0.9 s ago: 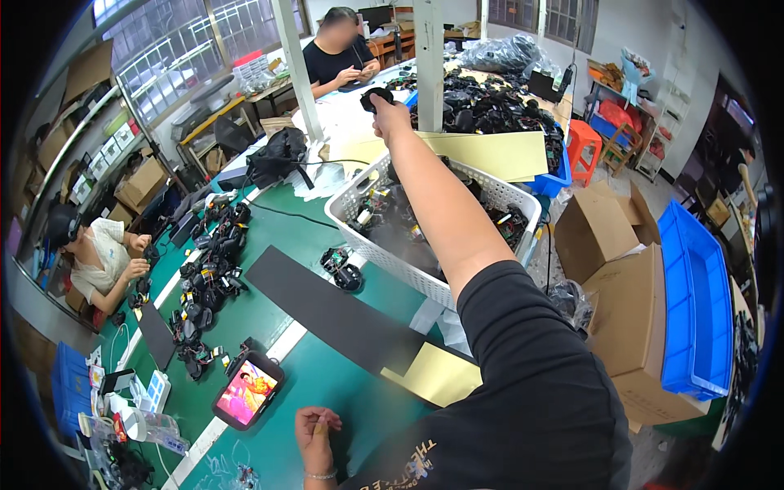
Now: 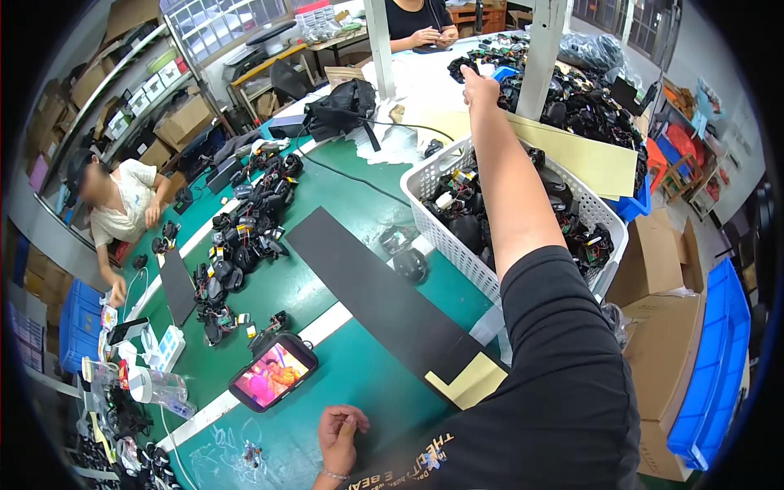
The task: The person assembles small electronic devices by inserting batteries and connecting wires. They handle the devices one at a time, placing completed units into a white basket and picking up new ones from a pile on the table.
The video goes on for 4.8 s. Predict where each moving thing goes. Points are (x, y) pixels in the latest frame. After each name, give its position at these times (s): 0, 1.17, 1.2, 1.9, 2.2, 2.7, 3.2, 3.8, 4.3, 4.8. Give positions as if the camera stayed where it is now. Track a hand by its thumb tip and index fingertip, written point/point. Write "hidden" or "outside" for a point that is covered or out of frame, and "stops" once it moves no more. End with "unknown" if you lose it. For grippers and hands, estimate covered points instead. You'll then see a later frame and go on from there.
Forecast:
black plastic device: (462, 69) (440, 52) (429, 62) hidden hidden hidden hidden hidden hidden hidden
black device with open shell: hidden hidden hidden (262, 255) (261, 259) (249, 320) stops
bunch of black wired devices: (276, 175) (276, 175) (276, 175) (276, 175) (276, 175) (281, 187) (275, 231) (265, 277) stops
black device with dangling battery: hidden hidden hidden hidden hidden hidden hidden (235, 182) (267, 163) (264, 173)
left hand: (354, 417)/(350, 412) (345, 417)/(345, 414) (345, 419)/(344, 417) (359, 420)/(358, 415) (360, 416)/(362, 413) (330, 411)/(342, 408) (352, 421)/(361, 418) (345, 417)/(351, 411) (348, 418)/(367, 419) (366, 424)/(385, 423)
right hand: (462, 67)/(467, 79) (433, 54)/(445, 51) (429, 55)/(441, 51) (257, 146)/(254, 121) (280, 267)/(268, 239) (283, 170)/(296, 151) (256, 216)/(255, 210) (239, 240)/(245, 237) (272, 175)/(271, 156) (258, 170)/(267, 153)

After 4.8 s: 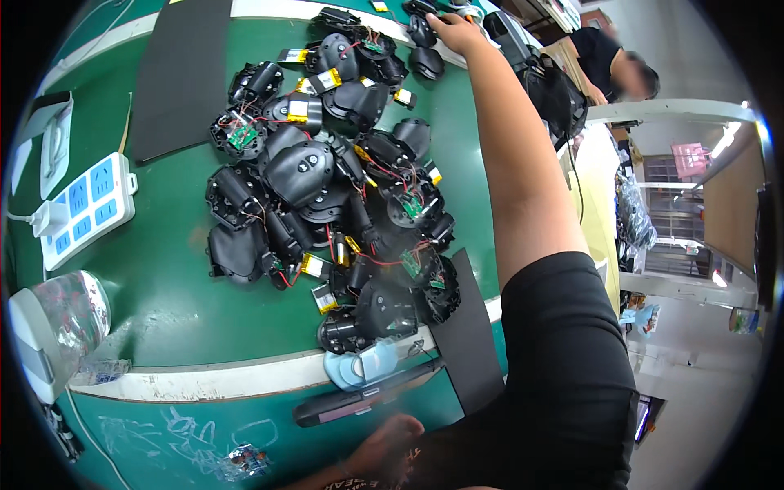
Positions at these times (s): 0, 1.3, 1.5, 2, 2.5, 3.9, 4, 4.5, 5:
black device with dangling battery: (423, 24) (540, 453) (445, 475) (425, 461) (438, 475) (423, 466) (423, 471) (403, 453) (412, 455)
left hand: (408, 431)/(417, 428) (392, 425)/(415, 414) (430, 436)/(441, 426) (420, 430)/(423, 420) (420, 450)/(417, 429) (424, 434)/(424, 425) (414, 430)/(414, 422) (385, 421)/(391, 413) (408, 426)/(406, 419)
right hand: (426, 18)/(443, 12) (570, 459)/(549, 445) (445, 452)/(446, 446) (383, 414)/(383, 407) (377, 392)/(379, 388) (365, 394)/(365, 385) (356, 431)/(352, 419) outside outside

